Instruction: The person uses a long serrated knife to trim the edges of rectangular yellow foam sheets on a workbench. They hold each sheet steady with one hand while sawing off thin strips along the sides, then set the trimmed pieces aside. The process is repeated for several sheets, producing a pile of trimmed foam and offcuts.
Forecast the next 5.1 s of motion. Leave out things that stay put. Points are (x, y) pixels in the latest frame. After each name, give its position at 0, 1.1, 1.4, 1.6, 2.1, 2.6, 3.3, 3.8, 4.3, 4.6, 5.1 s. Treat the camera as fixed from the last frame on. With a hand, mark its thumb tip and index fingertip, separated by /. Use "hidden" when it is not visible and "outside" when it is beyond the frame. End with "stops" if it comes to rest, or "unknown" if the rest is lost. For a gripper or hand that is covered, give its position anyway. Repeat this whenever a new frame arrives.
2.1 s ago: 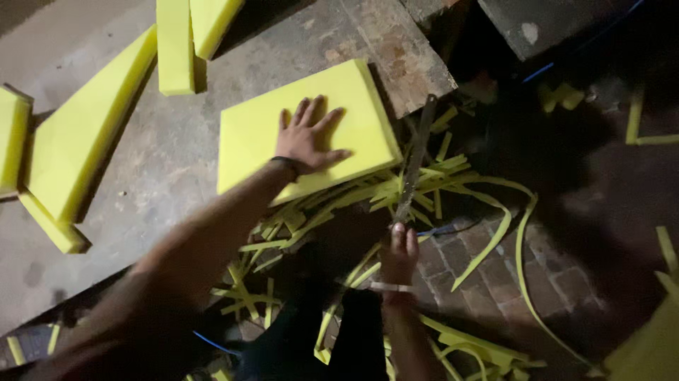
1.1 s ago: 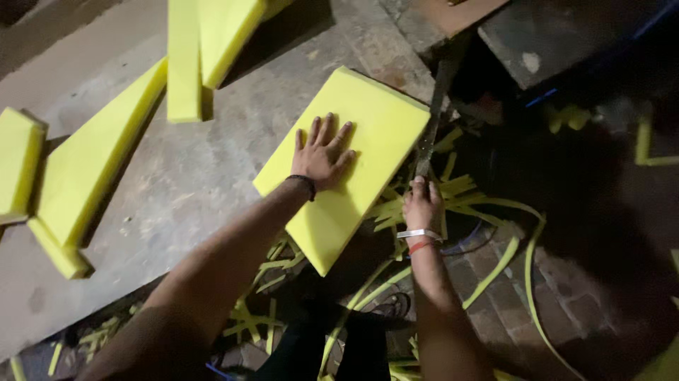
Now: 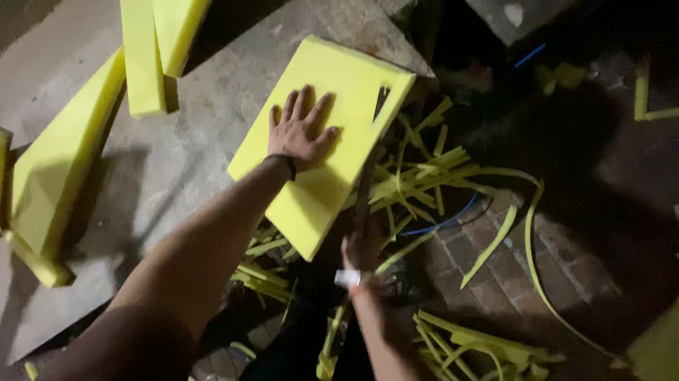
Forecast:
long serrated saw blade: (370, 159) (342, 230) (359, 225) (425, 250) (456, 210) (454, 159) (531, 115) (555, 124) (434, 53) (305, 77) (300, 84)
yellow foam sheet: (321, 141) (334, 135) (322, 144) (308, 168) (298, 167) (305, 116) (301, 104) stops
pair of thin brown boards: outside outside outside outside outside outside outside outside (160, 63) outside outside
left hand: (335, 131)/(327, 95) (348, 127)/(346, 84) (347, 140)/(345, 97) (337, 164)/(324, 126) (324, 256)/(365, 223) (405, 132)/(380, 81) outside outside (189, 130)/(198, 131) (17, 206)/(24, 204) (163, 146)/(167, 138)
right hand: (354, 212)/(367, 203) (317, 296)/(313, 295) (334, 302)/(325, 306) (378, 294)/(367, 303) (412, 273)/(399, 281) (422, 231)/(430, 224) (507, 189)/(499, 195) (530, 164)/(516, 171) (434, 141)/(425, 151) (340, 151)/(337, 163) (317, 166)/(313, 177)

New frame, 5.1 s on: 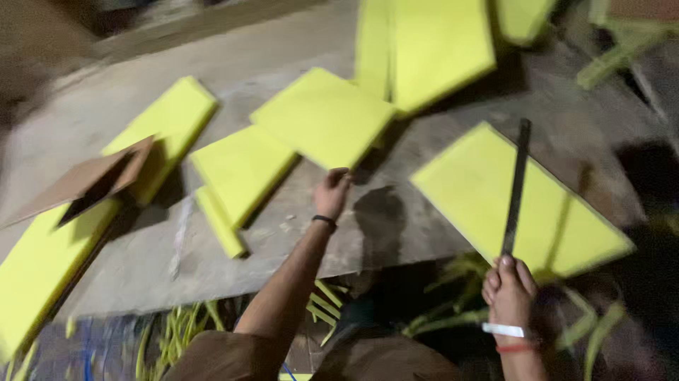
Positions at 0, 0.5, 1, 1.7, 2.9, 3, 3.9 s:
long serrated saw blade: (517, 187) (610, 287) (584, 265) (575, 249) (607, 377) outside (630, 255)
yellow foam sheet: (517, 206) (523, 218) (525, 220) (525, 226) (502, 250) (509, 251) (540, 233)
left hand: (346, 179)/(347, 172) (549, 258)/(560, 219) (527, 252)/(542, 215) (529, 255)/(545, 218) (503, 317)/(534, 280) (479, 324)/(533, 299) (554, 253)/(578, 222)
right hand: (506, 261)/(496, 268) (562, 338)/(546, 339) (514, 299)/(526, 295) (490, 302)/(496, 302) outside outside (539, 286)/(535, 287)

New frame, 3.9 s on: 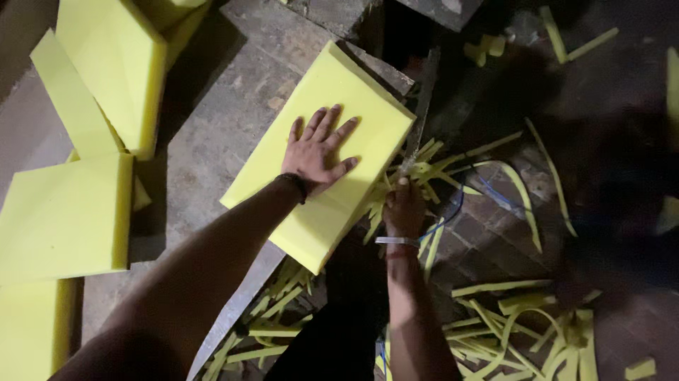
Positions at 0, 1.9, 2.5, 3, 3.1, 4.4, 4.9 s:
long serrated saw blade: (422, 111) (328, 269) (358, 184) (514, 184) (621, 210) (333, 117) (312, 120)
yellow foam sheet: (320, 157) (331, 155) (337, 163) (336, 155) (369, 150) hidden hidden
left hand: (356, 161)/(353, 119) (327, 131)/(342, 106) (301, 195)/(262, 164) (312, 207)/(282, 200) (347, 207)/(316, 194) (186, 160)/(195, 158) (140, 97)/(188, 104)
right hand: (385, 194)/(387, 195) (317, 325)/(312, 327) (354, 262)/(377, 255) (480, 250)/(484, 246) (582, 272)/(583, 269) (379, 186)/(373, 192) (346, 197)/(341, 197)

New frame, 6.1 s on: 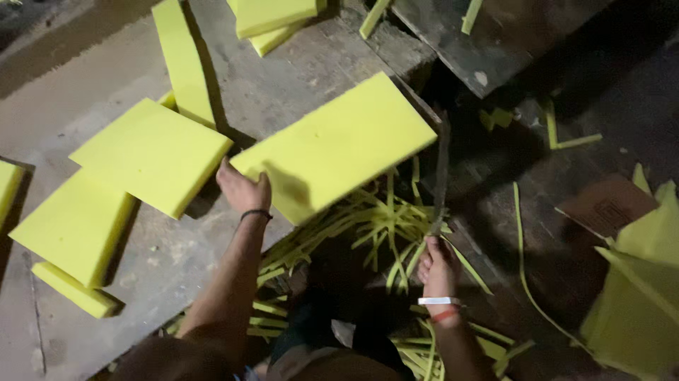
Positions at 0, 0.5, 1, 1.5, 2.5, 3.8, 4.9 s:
long serrated saw blade: (441, 175) (440, 186) (424, 177) (395, 133) (357, 228) (434, 173) (386, 187)
long yellow foam sheet: (334, 146) (330, 145) (313, 137) (321, 139) (320, 141) (352, 168) (355, 165)
left hand: (269, 171)/(233, 158) (370, 180)/(370, 151) (321, 167)/(329, 143) (355, 156)/(348, 127) (356, 154)/(349, 127) (419, 160)/(403, 119) (376, 168)/(367, 137)
right hand: (432, 239)/(424, 240) (443, 246)/(437, 252) (426, 232)/(416, 244) (380, 194)/(380, 192) (354, 258)/(351, 257) (420, 226)/(414, 228) (377, 223)/(377, 226)

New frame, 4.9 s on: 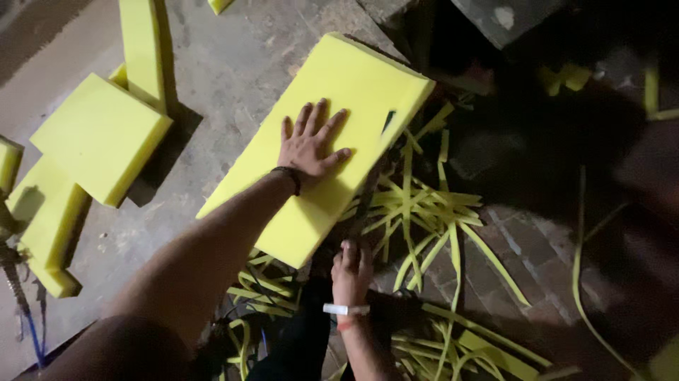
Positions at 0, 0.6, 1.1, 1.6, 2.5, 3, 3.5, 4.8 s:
long serrated saw blade: (372, 175) (365, 156) (347, 192) (320, 245) (377, 132) (359, 117) (337, 156) (456, 185)
long yellow foam sheet: (318, 148) (324, 151) (324, 161) (326, 163) (269, 134) (267, 130) (267, 133) (275, 143)
left hand: (350, 152)/(342, 110) (344, 139)/(344, 108) (351, 129)/(355, 102) (279, 239)/(309, 183) (323, 165)/(314, 127) (318, 164)/(310, 127) (313, 155)/(311, 123) (375, 280)/(403, 242)
right hand: (355, 220)/(360, 223) (336, 243)/(338, 243) (309, 286)/(309, 281) (311, 310)/(300, 309) (367, 191)/(365, 194) (344, 211)/(350, 199) (324, 250)/(322, 258) (425, 264)/(415, 275)

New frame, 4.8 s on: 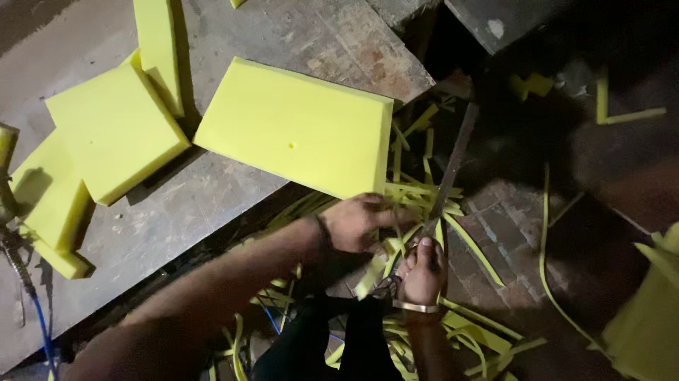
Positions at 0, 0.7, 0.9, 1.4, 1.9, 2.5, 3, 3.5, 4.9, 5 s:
long serrated saw blade: (452, 169) (436, 170) (431, 145) (409, 143) (386, 167) (386, 133) (365, 169) (326, 232) (665, 371) outside
long yellow foam sheet: (297, 129) (333, 143) (333, 155) (332, 155) (335, 151) (340, 146) (347, 142) (351, 141) outside outside
left hand: (386, 251)/(409, 217) (421, 124)/(400, 81) (367, 134)/(357, 97) (351, 144)/(343, 105) (353, 141)/(345, 103) (359, 137)/(351, 99) (358, 129)/(356, 96) (363, 136)/(362, 99) (588, 327)/(554, 281) outside/(628, 335)
right hand: (427, 237)/(417, 248) (420, 232)/(409, 240) (413, 202)/(409, 206) (393, 184)/(392, 183) (368, 210)/(381, 200) (353, 215)/(354, 220) (331, 251)/(339, 248) (303, 284)/(297, 287) outside outside

